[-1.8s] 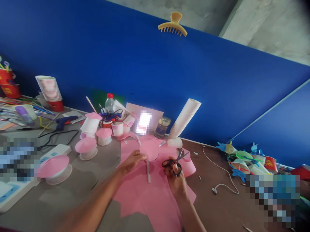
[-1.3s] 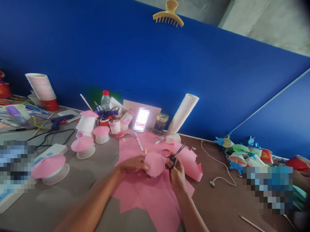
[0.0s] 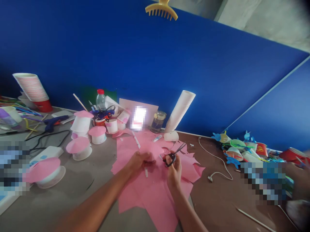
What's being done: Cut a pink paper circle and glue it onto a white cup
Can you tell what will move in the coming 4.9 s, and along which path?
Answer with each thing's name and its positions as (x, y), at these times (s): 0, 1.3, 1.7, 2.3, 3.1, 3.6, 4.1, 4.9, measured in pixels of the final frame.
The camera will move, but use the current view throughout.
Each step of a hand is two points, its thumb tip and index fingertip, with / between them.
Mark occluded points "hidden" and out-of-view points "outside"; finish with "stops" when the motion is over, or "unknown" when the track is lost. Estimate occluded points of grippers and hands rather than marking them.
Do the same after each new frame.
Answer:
pink paper circle: (152, 153) (143, 144) (144, 145) stops
black-handled scissors: (173, 156) (153, 164) (153, 163) stops
left hand: (152, 152)/(149, 157) (145, 145)/(144, 152) unknown
right hand: (167, 156)/(170, 152) (150, 166)/(150, 162) (149, 164)/(150, 162) (150, 164)/(150, 162) stops

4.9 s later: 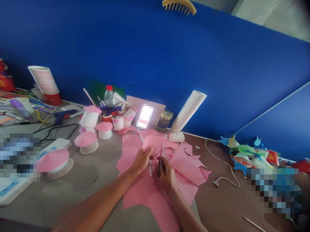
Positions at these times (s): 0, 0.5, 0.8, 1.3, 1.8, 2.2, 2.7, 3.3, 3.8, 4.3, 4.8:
left hand: (154, 147)/(151, 156) (154, 147)/(150, 156) (153, 147)/(149, 155) (152, 146)/(147, 154) (151, 145)/(145, 153) (150, 144)/(143, 152) (152, 146)/(145, 153) (152, 148)/(145, 155) (153, 148)/(146, 156) (152, 147)/(144, 154) (150, 147)/(143, 153)

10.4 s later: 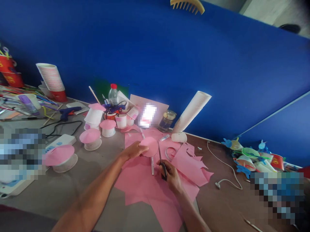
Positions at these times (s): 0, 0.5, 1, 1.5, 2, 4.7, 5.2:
pink paper circle: (149, 146) (150, 148) (151, 150) (150, 149) (150, 145) (139, 134) (134, 131)
black-handled scissors: (161, 162) (163, 162) (163, 162) (162, 162) (168, 159) (154, 144) (155, 144)
right hand: (159, 164)/(157, 166) (162, 164)/(160, 165) (161, 164)/(159, 166) (160, 165)/(158, 166) (167, 161)/(163, 159) (155, 147)/(155, 147) (175, 149)/(171, 147)

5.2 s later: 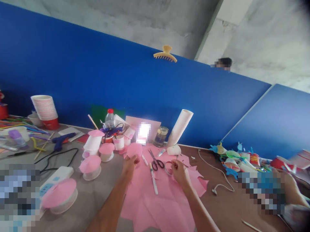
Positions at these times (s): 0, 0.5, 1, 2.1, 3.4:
pink paper circle: (135, 151) (137, 151) (138, 151) (144, 153) (145, 153)
black-handled scissors: (155, 161) (154, 161) (162, 161) (164, 178) (159, 182)
left hand: (139, 154)/(135, 156) (140, 153)/(135, 158) (137, 152)/(137, 159) (144, 155)/(143, 159) (144, 154)/(142, 161)
right hand: (174, 164)/(170, 162) (156, 164)/(156, 162) (161, 161)/(161, 158) (163, 180)/(157, 178) (157, 184)/(153, 184)

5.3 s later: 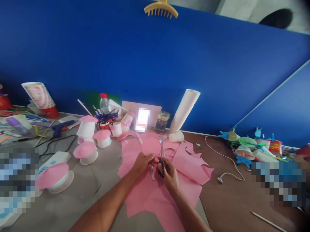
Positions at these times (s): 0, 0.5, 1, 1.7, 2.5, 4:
black-handled scissors: (162, 162) (160, 164) (154, 169) stops
right hand: (158, 162)/(158, 159) (157, 164)/(156, 162) (152, 171)/(150, 168) stops

